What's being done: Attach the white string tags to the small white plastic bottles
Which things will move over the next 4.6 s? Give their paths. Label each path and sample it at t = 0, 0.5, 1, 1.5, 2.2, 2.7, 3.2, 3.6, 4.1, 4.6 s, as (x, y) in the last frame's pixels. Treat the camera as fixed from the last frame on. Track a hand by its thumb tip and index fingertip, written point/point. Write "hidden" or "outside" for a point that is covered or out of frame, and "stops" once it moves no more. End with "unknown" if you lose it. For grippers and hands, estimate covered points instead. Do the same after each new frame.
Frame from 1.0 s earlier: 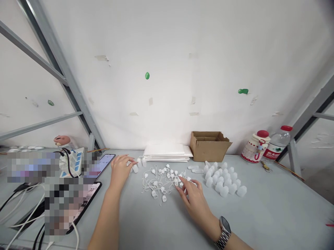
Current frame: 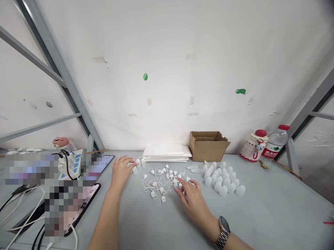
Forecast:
small white plastic bottle: (223, 191) (224, 190) (225, 189) (214, 186) (179, 177) stops
white string tag: hidden hidden hidden (163, 185) (170, 173) (170, 174) (172, 174) (173, 175) (174, 176) (175, 173)
left hand: (136, 161)/(135, 164) (146, 160)/(145, 153) (167, 177)/(164, 181) (170, 194)/(166, 190) (171, 174)/(169, 176) (173, 172)/(171, 176) (172, 173)/(170, 175) (174, 174)/(170, 174) (176, 175)/(176, 175) (173, 176)/(179, 173)
right hand: (178, 189)/(176, 180) (205, 177)/(205, 173) (221, 187)/(224, 186) (210, 185)/(213, 188) (179, 179)/(177, 181) (176, 184)/(175, 185) stops

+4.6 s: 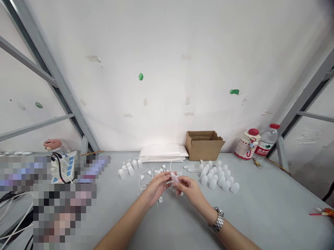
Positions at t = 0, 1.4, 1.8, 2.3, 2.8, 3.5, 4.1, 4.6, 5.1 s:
right hand: (174, 182)/(173, 184) (173, 182)/(174, 183) (173, 183)/(173, 183) (173, 182)/(172, 187) (176, 181)/(178, 190) (174, 185)/(173, 187) (174, 182)/(173, 179) (174, 181)/(173, 180) (173, 183)/(173, 182)

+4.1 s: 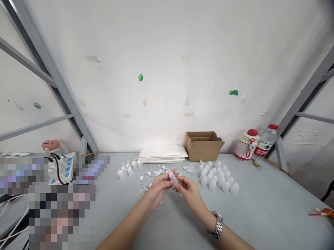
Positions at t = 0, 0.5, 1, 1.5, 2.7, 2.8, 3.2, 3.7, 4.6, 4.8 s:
left hand: (173, 181)/(177, 170) (170, 176)/(177, 171) (169, 176)/(177, 172) (170, 178)/(177, 178) (171, 174)/(176, 174) (171, 174)/(177, 176) (171, 174)/(175, 174) (172, 175)/(179, 179) (170, 175)/(177, 174) (171, 176)/(177, 173)
right hand: (174, 183)/(173, 180) (173, 182)/(172, 181) (173, 183)/(173, 183) (171, 186)/(170, 187) (173, 183)/(172, 184) (173, 184)/(172, 186) (173, 183)/(171, 184) (174, 183)/(173, 188) stops

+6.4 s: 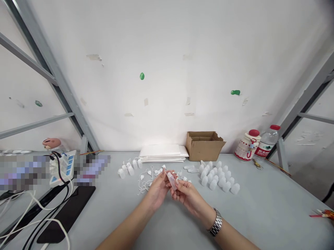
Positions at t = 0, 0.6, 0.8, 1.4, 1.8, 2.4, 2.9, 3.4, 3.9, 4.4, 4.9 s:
small white plastic bottle: (172, 181) (177, 173) (183, 169) (181, 170) (180, 171) (177, 173) (174, 179) (174, 182) stops
white string tag: (165, 169) hidden hidden hidden (164, 175) (162, 174) (165, 171) (169, 175) stops
left hand: (166, 170)/(173, 173) (163, 166)/(167, 166) (163, 173)/(164, 169) (165, 176)/(166, 171) (162, 176)/(164, 176) (161, 178)/(165, 177) (165, 170)/(165, 169) (168, 174)/(169, 172) (166, 176)/(166, 170) (166, 174)/(167, 172) (170, 175)/(169, 173)
right hand: (176, 182)/(171, 188) (180, 176)/(176, 181) (185, 172)/(181, 176) (184, 173)/(180, 177) unknown

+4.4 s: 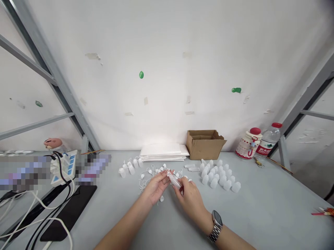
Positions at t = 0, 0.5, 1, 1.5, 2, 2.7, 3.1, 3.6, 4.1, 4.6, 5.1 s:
small white plastic bottle: (175, 181) (175, 181) (175, 182) (174, 180) (174, 179) (176, 176) (177, 175) (175, 180) (176, 179) (174, 180) (175, 183)
left hand: (167, 173)/(168, 171) (171, 174)/(169, 172) (172, 174)/(172, 169) (170, 173)/(171, 172) (170, 173)/(170, 172) (172, 176)/(171, 179) (172, 175)/(171, 180) (169, 172)/(170, 173) (170, 174)/(171, 175) (169, 173)/(170, 173) (170, 175)/(172, 177)
right hand: (177, 185)/(176, 186) (178, 184)/(178, 188) (174, 183)/(177, 187) (173, 184)/(177, 186) (176, 180)/(174, 182) (179, 177)/(179, 179) (179, 177)/(179, 178) (176, 182)/(176, 181) (176, 179)/(177, 178) (176, 179)/(176, 182) (177, 176)/(177, 192)

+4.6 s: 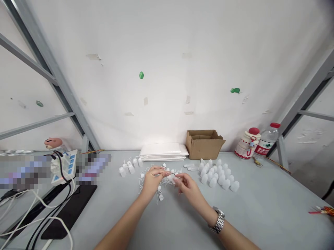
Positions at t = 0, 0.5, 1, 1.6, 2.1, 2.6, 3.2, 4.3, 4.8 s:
small white plastic bottle: (174, 179) (174, 183) (174, 184) (173, 187) (175, 179) (174, 180) (175, 180) (176, 180) (174, 176)
left hand: (168, 172)/(169, 172) (170, 174)/(171, 176) (171, 175)/(172, 176) (166, 168)/(168, 166) (164, 166)/(168, 166) (167, 169)/(172, 172) (168, 170)/(173, 173) (166, 174)/(170, 179) (165, 167)/(168, 175)
right hand: (175, 178)/(175, 181) (176, 176)/(177, 191) (176, 181)/(176, 190) (175, 179)/(170, 193) (177, 175)/(178, 185) (177, 177)/(178, 186) (177, 177)/(178, 186) (176, 181)/(179, 184) (178, 175)/(181, 182)

